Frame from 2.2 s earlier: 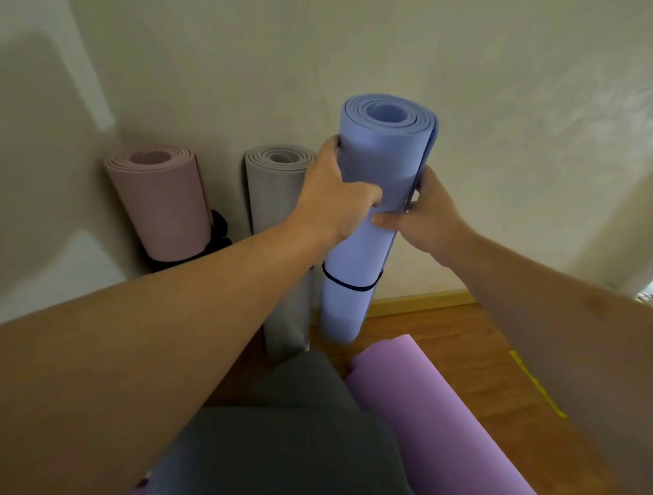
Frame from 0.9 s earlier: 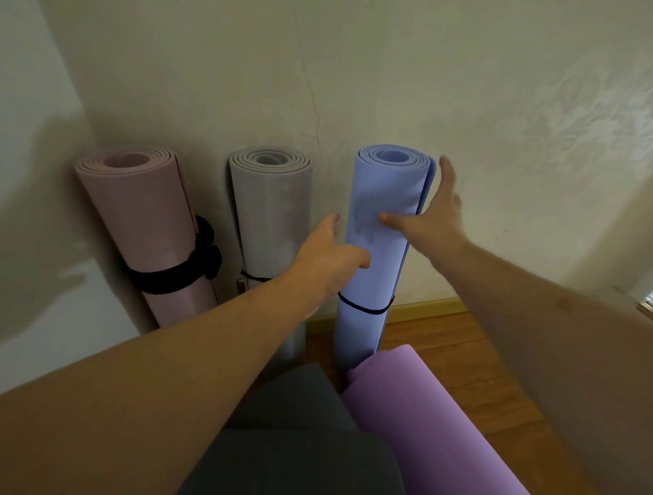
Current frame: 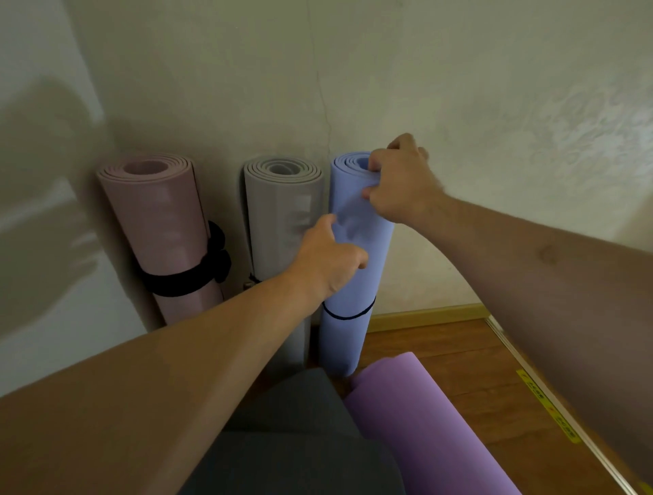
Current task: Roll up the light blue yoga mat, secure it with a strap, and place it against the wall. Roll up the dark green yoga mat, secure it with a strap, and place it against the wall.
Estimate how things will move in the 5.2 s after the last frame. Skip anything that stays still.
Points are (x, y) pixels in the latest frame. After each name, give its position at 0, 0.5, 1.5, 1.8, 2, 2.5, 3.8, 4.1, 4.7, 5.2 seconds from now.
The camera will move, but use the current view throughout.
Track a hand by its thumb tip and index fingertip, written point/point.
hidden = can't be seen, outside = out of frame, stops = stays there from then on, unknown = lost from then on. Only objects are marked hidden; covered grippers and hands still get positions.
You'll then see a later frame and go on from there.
light blue rolled yoga mat with strap: (356, 261) (363, 265) (368, 267) (364, 267) (360, 269) (369, 303) stops
dark green yoga mat with gray underside: (296, 451) (296, 451) (296, 451) (296, 451) (296, 451) (296, 451) outside outside hidden hidden
left hand: (367, 257)/(342, 216) (363, 271)/(354, 233) (352, 288)/(340, 243) (333, 298)/(322, 253) (323, 310)/(319, 270) (276, 372)/(284, 355) outside unknown
right hand: (369, 190)/(371, 171) (375, 211)/(384, 167) (394, 222)/(402, 166) (388, 225)/(399, 165) (385, 231)/(394, 168) (346, 367)/(339, 330) outside outside unknown

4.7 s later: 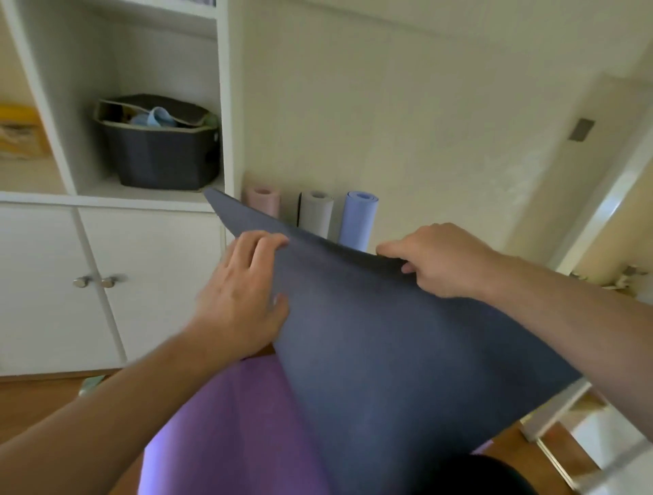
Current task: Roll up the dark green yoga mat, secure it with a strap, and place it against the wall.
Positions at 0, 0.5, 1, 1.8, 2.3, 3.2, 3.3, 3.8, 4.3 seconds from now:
dark green yoga mat with gray underside: (393, 357) (348, 340) (276, 396) (286, 406) (274, 442) (274, 442) (272, 457) (281, 473) outside
left hand: (286, 295)/(284, 244) (312, 262)/(310, 235) (276, 334)/(260, 305) (268, 336)/(266, 325) (255, 388)/(252, 375) (278, 329)/(262, 359) (262, 360)/(261, 382) (267, 440)/(263, 456) (255, 472)/(253, 485)
right hand: (431, 265)/(394, 269) (420, 226)/(419, 224) (347, 362)/(368, 309) (345, 357)/(357, 300) (316, 385)/(316, 384) (315, 374)/(309, 357) (284, 423)/(283, 403) (341, 423)/(357, 399) (330, 447)/(340, 429)

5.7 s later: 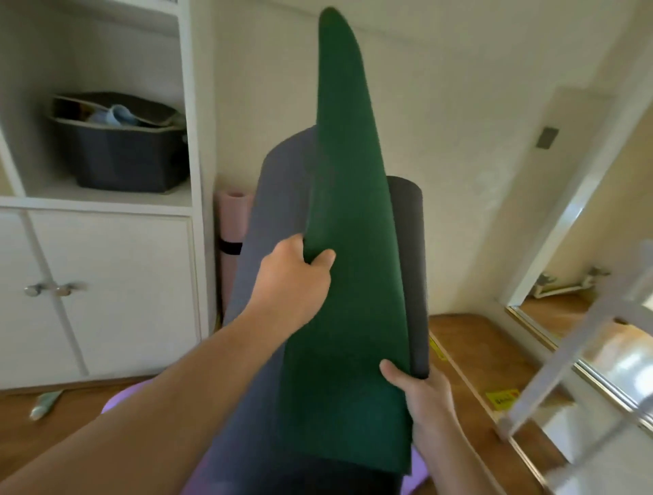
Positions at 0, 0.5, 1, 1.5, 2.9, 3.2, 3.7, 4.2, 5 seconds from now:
dark green yoga mat with gray underside: (337, 306) (323, 367) (264, 422) (263, 412) (271, 417) (266, 420) (273, 421) (270, 428) (272, 433)
left hand: (327, 246)/(326, 253) (338, 320)/(327, 322) (266, 385)/(254, 385) (241, 425)/(242, 371) (236, 430)/(247, 430) (246, 441)/(247, 434) (233, 435)/(253, 411) (252, 455)/(246, 450) (255, 463)/(256, 451)
right hand: (377, 372)/(386, 361) (232, 430)/(227, 449) (313, 414)/(321, 345) (296, 423)/(309, 399) (300, 450)/(305, 397) (275, 438)/(302, 415) (282, 431)/(308, 413) (291, 452)/(308, 434) (295, 465)/(301, 427)

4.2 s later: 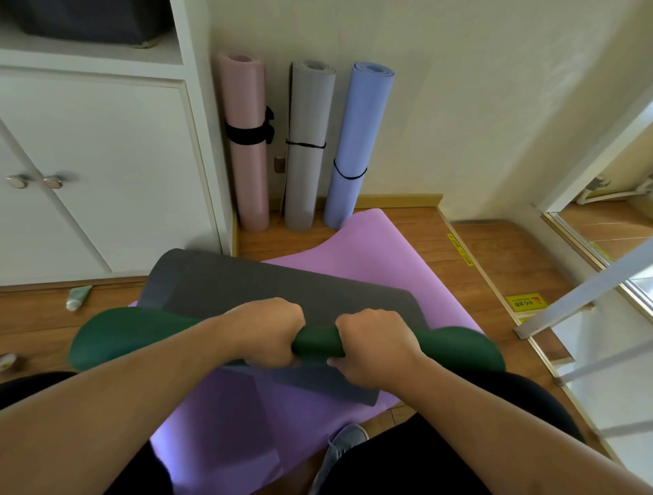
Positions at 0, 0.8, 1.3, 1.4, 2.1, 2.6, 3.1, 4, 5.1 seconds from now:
left hand: (289, 357)/(283, 354) (293, 365)/(293, 353) (288, 341)/(292, 331) (286, 339)/(292, 334) (272, 366)/(277, 351) (301, 372)/(298, 330) (289, 346)/(296, 331) (275, 341)/(287, 324) (282, 364)/(293, 326)
right hand: (330, 355)/(348, 338) (335, 366)/(339, 331) (344, 360)/(347, 346) (341, 359)/(344, 336) (336, 350)/(339, 332) (342, 357)/(342, 340) (339, 371)/(342, 331) (344, 358)/(342, 325) (344, 368)/(342, 335)

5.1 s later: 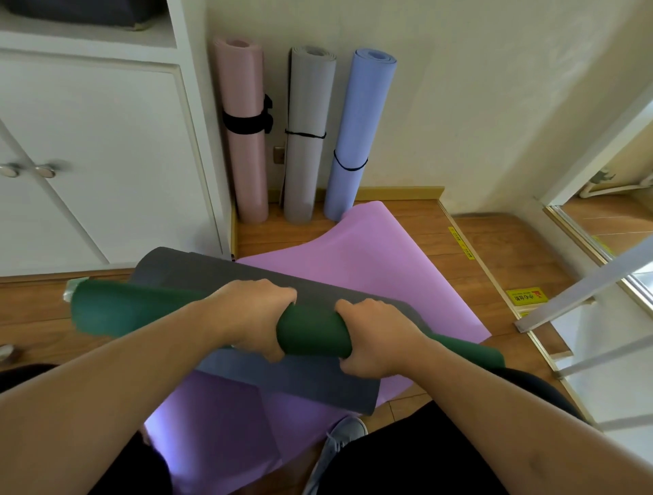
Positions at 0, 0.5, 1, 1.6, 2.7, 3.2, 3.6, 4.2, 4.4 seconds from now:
dark green yoga mat with gray underside: (304, 331) (306, 328) (295, 309) (299, 302) (291, 300) (287, 305) (286, 303) (285, 295) (281, 300)
left hand: (279, 358)/(291, 319) (286, 356)/(297, 321) (280, 325)/(282, 298) (287, 313)/(289, 279) (278, 321)/(282, 283) (273, 325)/(273, 288) (269, 320)/(273, 286) (272, 306)/(270, 267) (270, 319)/(265, 281)
right hand: (342, 361)/(341, 328) (333, 353)/(336, 310) (324, 333)/(326, 282) (324, 319)/(330, 290) (318, 314)/(326, 277) (307, 321)/(312, 268) (303, 322)/(310, 270) (301, 312)/(310, 260) (300, 321)/(307, 258)

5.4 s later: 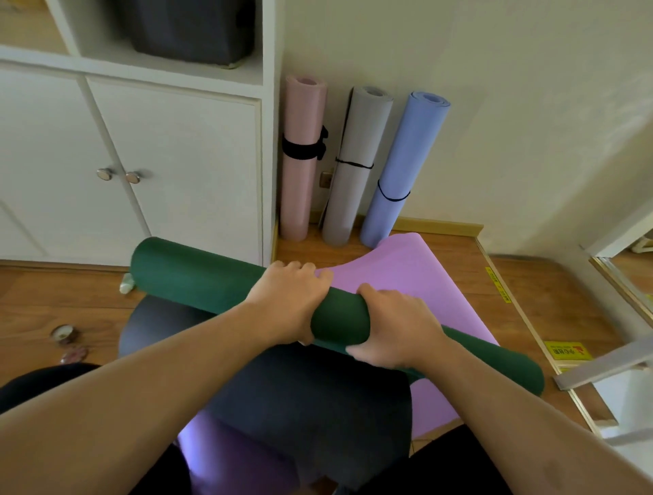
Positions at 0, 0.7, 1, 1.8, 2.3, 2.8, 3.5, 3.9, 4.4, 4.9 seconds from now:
dark green yoga mat with gray underside: (329, 322) (328, 318) (324, 319) (320, 323) (303, 321) (289, 323) (287, 325) (283, 323) (290, 315) (282, 332)
left hand: (308, 333)/(319, 282) (306, 336)/(312, 293) (305, 342)/(311, 297) (298, 340)/(313, 288) (293, 353)/(299, 292) (284, 352)/(279, 302) (281, 358)/(280, 306) (279, 347)/(277, 299) (268, 334)/(279, 281) (271, 366)/(275, 303)
right hand: (342, 347)/(357, 307) (340, 349)/(350, 295) (340, 341)/(348, 297) (334, 346)/(345, 304) (325, 340)/(330, 295) (323, 345)/(321, 284) (318, 346)/(318, 294) (313, 351)/(307, 281) (308, 341)/(313, 289) (313, 354)/(311, 303)

